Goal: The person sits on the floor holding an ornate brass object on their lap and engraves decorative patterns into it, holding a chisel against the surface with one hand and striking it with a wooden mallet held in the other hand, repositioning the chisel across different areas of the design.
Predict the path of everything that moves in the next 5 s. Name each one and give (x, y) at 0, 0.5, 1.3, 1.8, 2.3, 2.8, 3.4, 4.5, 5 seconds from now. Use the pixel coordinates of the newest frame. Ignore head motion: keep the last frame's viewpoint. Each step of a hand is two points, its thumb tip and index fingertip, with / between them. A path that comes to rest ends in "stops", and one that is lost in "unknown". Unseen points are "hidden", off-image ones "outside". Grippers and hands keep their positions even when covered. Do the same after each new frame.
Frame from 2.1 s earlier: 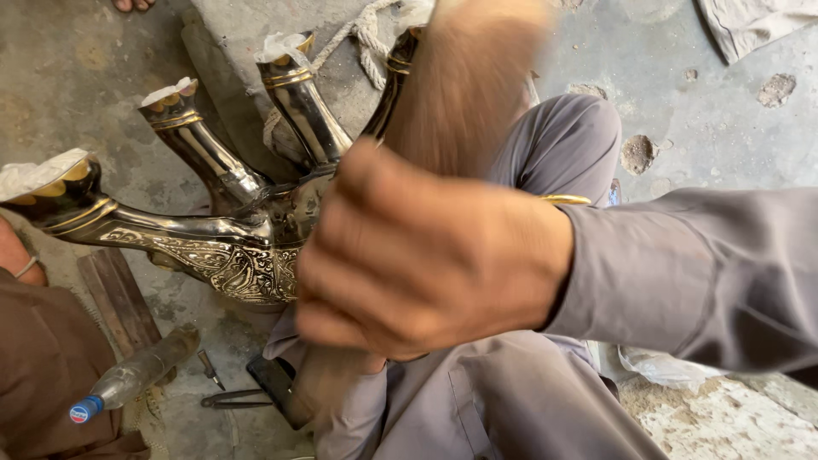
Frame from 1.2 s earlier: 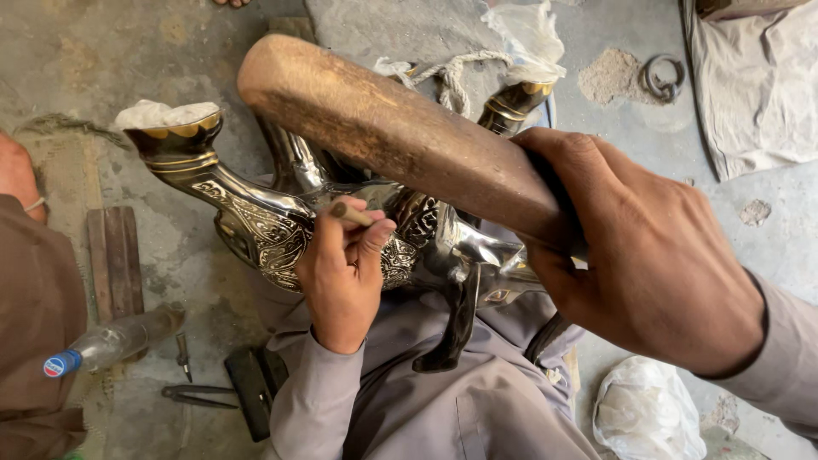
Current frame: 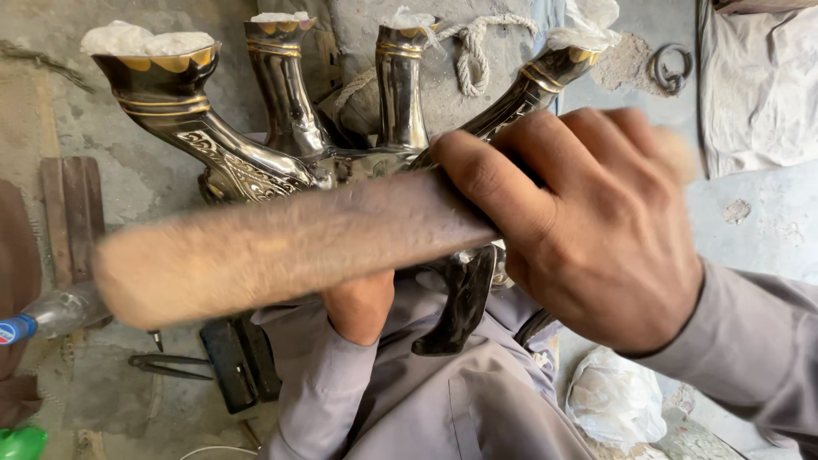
flat wooden mallet: (415, 217) (531, 187) (524, 189) (517, 193) (446, 214) (548, 187) (545, 183) (546, 200) (579, 189)
left hand: (384, 227)/(368, 226) (385, 229)/(376, 234) (389, 230)/(382, 253) (404, 235)/(393, 243) (403, 237)/(392, 223) (414, 234)/(402, 232) (421, 222)/(413, 212) (412, 226)/(430, 203) (419, 232)/(448, 212)
right hand: (484, 172)/(442, 127) (475, 172)/(455, 149) (497, 166)/(466, 151) (485, 173)/(489, 146) (509, 160)/(494, 145) (524, 168)/(507, 155) (578, 177)/(564, 153) (556, 178)/(582, 165) (558, 180)/(568, 167)

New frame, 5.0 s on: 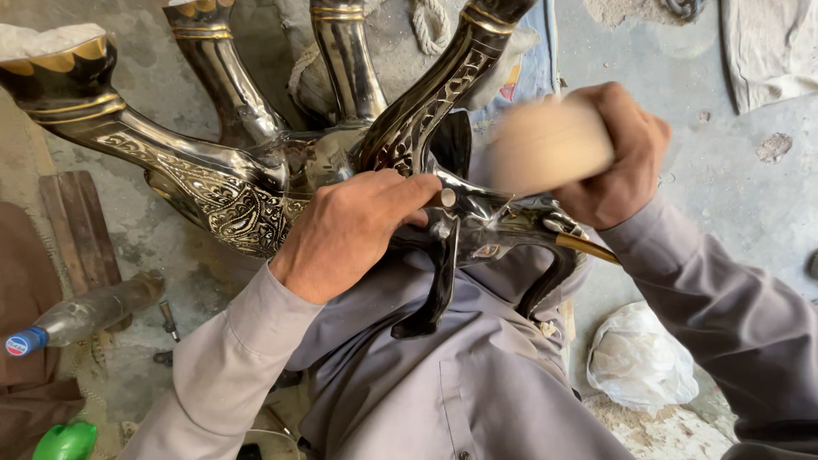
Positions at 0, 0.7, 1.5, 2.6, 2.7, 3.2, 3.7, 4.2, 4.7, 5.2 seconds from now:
flat wooden mallet: (569, 143) (512, 181) (555, 122) (471, 144) (472, 132) (504, 151) (483, 129) (471, 157) (450, 192) (398, 255)
small engraving chisel: (442, 201) (394, 190) (329, 175) (384, 179) (388, 179) (391, 179) (394, 180) hidden hidden hidden
left hand: (398, 210)/(426, 185) (406, 200)/(460, 185) (364, 183)/(336, 164) (397, 189)/(390, 173) (400, 195)/(382, 169) (402, 194)/(385, 168) (404, 198)/(388, 164) (401, 207)/(391, 193) (349, 229)/(324, 222) (352, 240)/(329, 231)
right hand: (547, 135)/(553, 119) (511, 148)/(532, 120) (556, 144)/(578, 116) (526, 157)/(531, 113) (533, 151)/(526, 111) (545, 169)/(538, 115) (533, 166)/(539, 121) (540, 171)/(531, 125) (517, 169)/(522, 129) (437, 201)/(433, 151)

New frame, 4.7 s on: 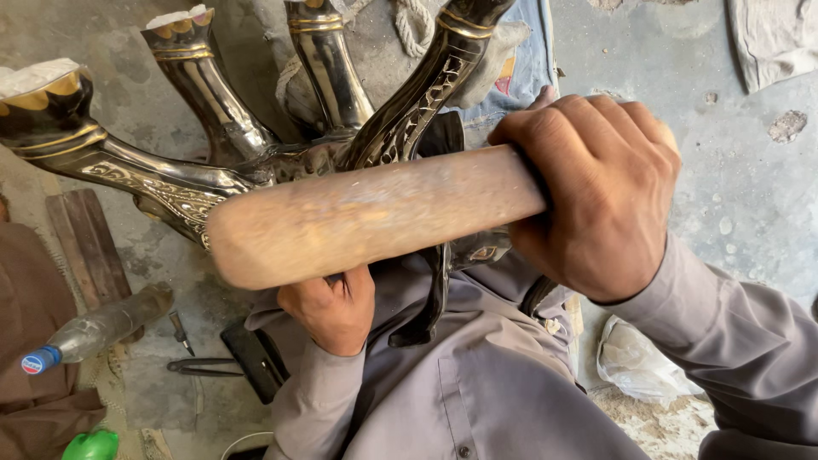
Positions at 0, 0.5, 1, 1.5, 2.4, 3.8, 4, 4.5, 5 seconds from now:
flat wooden mallet: (441, 199) (386, 271) (406, 258) (415, 255) (370, 301) (771, 80) (494, 240) (637, 160) (576, 144)
small engraving chisel: hidden hidden hidden hidden (337, 251) (357, 222) (343, 217) (303, 205) (378, 179)
left hand: (346, 236)/(321, 230) (350, 246)/(326, 239) (362, 245)/(337, 238) (368, 244)/(341, 235) (373, 242)/(354, 236) (384, 212)/(369, 209) (385, 228)/(361, 217) (353, 208)/(317, 189) (402, 180)/(376, 161)
right hand: (509, 172)/(509, 133) (424, 213)/(414, 165) (433, 207)/(445, 169) (425, 224)/(425, 184) (444, 223)/(427, 194) (656, 186)/(712, 163) (566, 213)/(588, 179) (590, 227)/(627, 210) (629, 205)/(656, 118)

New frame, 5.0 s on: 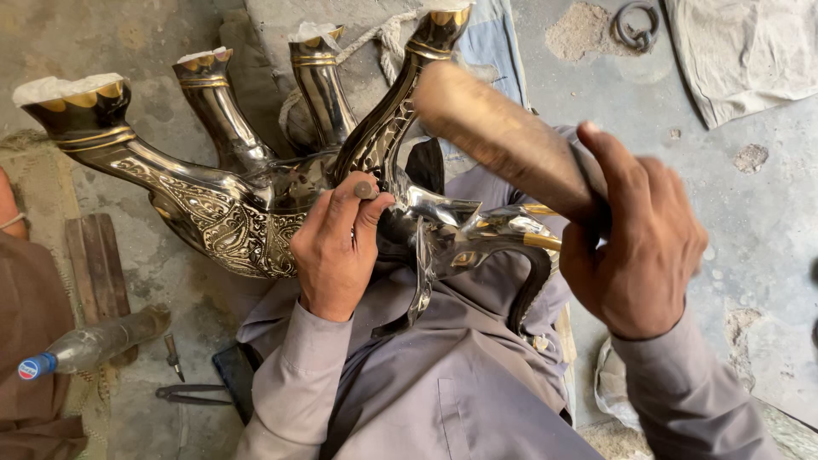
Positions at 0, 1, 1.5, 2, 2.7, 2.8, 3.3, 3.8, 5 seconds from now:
flat wooden mallet: (537, 156) (514, 159) (532, 186) (541, 163) (515, 143) (549, 164) (514, 169) (540, 144) (511, 184)
small engraving chisel: (366, 192) (376, 187) (371, 199) (367, 211) (368, 205) (369, 204) (374, 202) (378, 201) hidden
left hand: (387, 195)/(364, 175) (390, 195)/(373, 173) (380, 189)/(372, 160) (381, 204)/(375, 191) (383, 201)/(375, 196) (379, 201)/(367, 186) (385, 199)/(376, 185) (383, 198)/(377, 186) (362, 212)/(362, 187)
right hand: (591, 210)/(597, 127) (578, 181)/(566, 129) (595, 178)/(564, 135) (603, 161)/(582, 129) (533, 160)/(545, 128) (557, 148)/(544, 128) (550, 164)/(545, 133) (557, 156)/(554, 130) (570, 190)/(553, 148)

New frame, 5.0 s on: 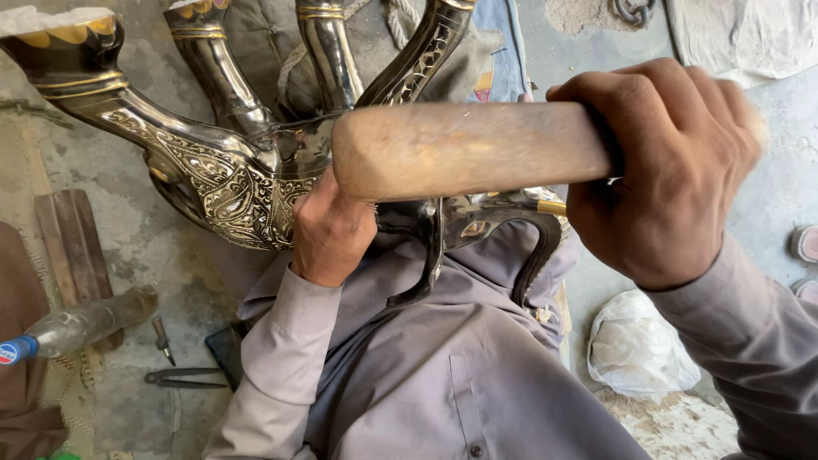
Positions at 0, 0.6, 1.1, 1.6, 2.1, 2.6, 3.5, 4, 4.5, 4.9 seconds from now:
flat wooden mallet: (530, 146) (568, 125) (574, 151) (572, 139) (577, 150) (672, 172) (470, 4) (486, 76) (474, 52) (479, 73)
small engraving chisel: hidden (383, 186) (382, 187) (381, 188) (335, 188) (337, 81) (373, 96) (378, 98) (380, 88) (377, 95)
left hand: (364, 184)/(367, 155) (370, 180)/(378, 164) (363, 177)/(374, 157) (372, 180)/(379, 173) (358, 176)/(352, 176) (377, 111)/(349, 86) (387, 120)/(371, 79) (391, 118)/(373, 83) (391, 119)/(379, 80) (393, 116)/(376, 77)
right hand: (590, 151)/(578, 104) (565, 134)/(579, 100) (583, 146)/(582, 117) (585, 117)/(585, 95) (619, 155)/(622, 121) (607, 228)/(637, 201) (531, 110)/(564, 44) (533, 108)/(564, 76) (544, 115)/(569, 75) (545, 129)/(567, 81)

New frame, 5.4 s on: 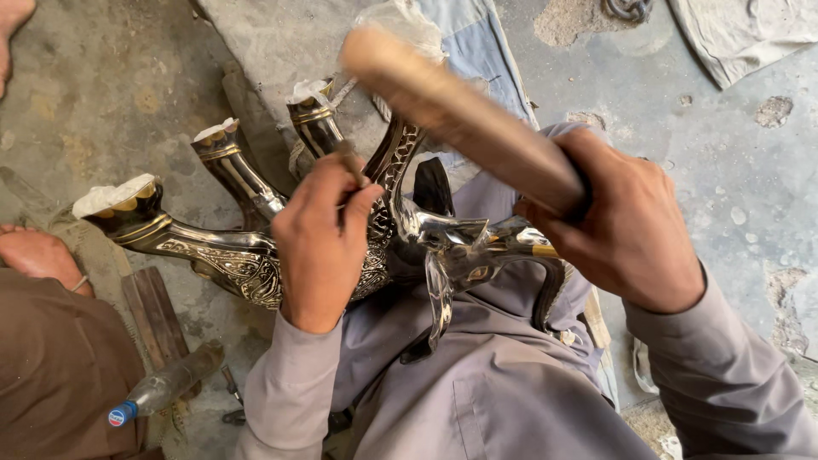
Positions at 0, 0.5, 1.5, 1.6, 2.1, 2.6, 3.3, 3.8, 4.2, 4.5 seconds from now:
flat wooden mallet: (486, 134) (563, 79) (544, 73) (514, 112) (558, 126) (524, 133) (592, 112) (573, 109) (444, 82) (497, 62)
small engraving chisel: (354, 166) (364, 175) (364, 171) (366, 171) (371, 179) (366, 175) (302, 167) (356, 168) (360, 161) (347, 177)
left hand: (374, 183)/(354, 160) (384, 190)/(361, 161) (385, 189)/(360, 161) (385, 189)/(364, 161) (388, 189)/(366, 165) (387, 192)/(366, 165) (339, 184)/(318, 169) (380, 193)/(362, 169) (385, 186)/(361, 173) (379, 192)/(357, 178)
right hand: (527, 207)/(554, 164) (543, 141)/(576, 57) (552, 124)/(555, 41) (545, 104)/(532, 56) (580, 135)/(550, 81) (576, 139)/(556, 98) (623, 170)/(630, 111) (597, 136)/(605, 83) (531, 101)/(505, 57) (564, 76)/(537, 30)

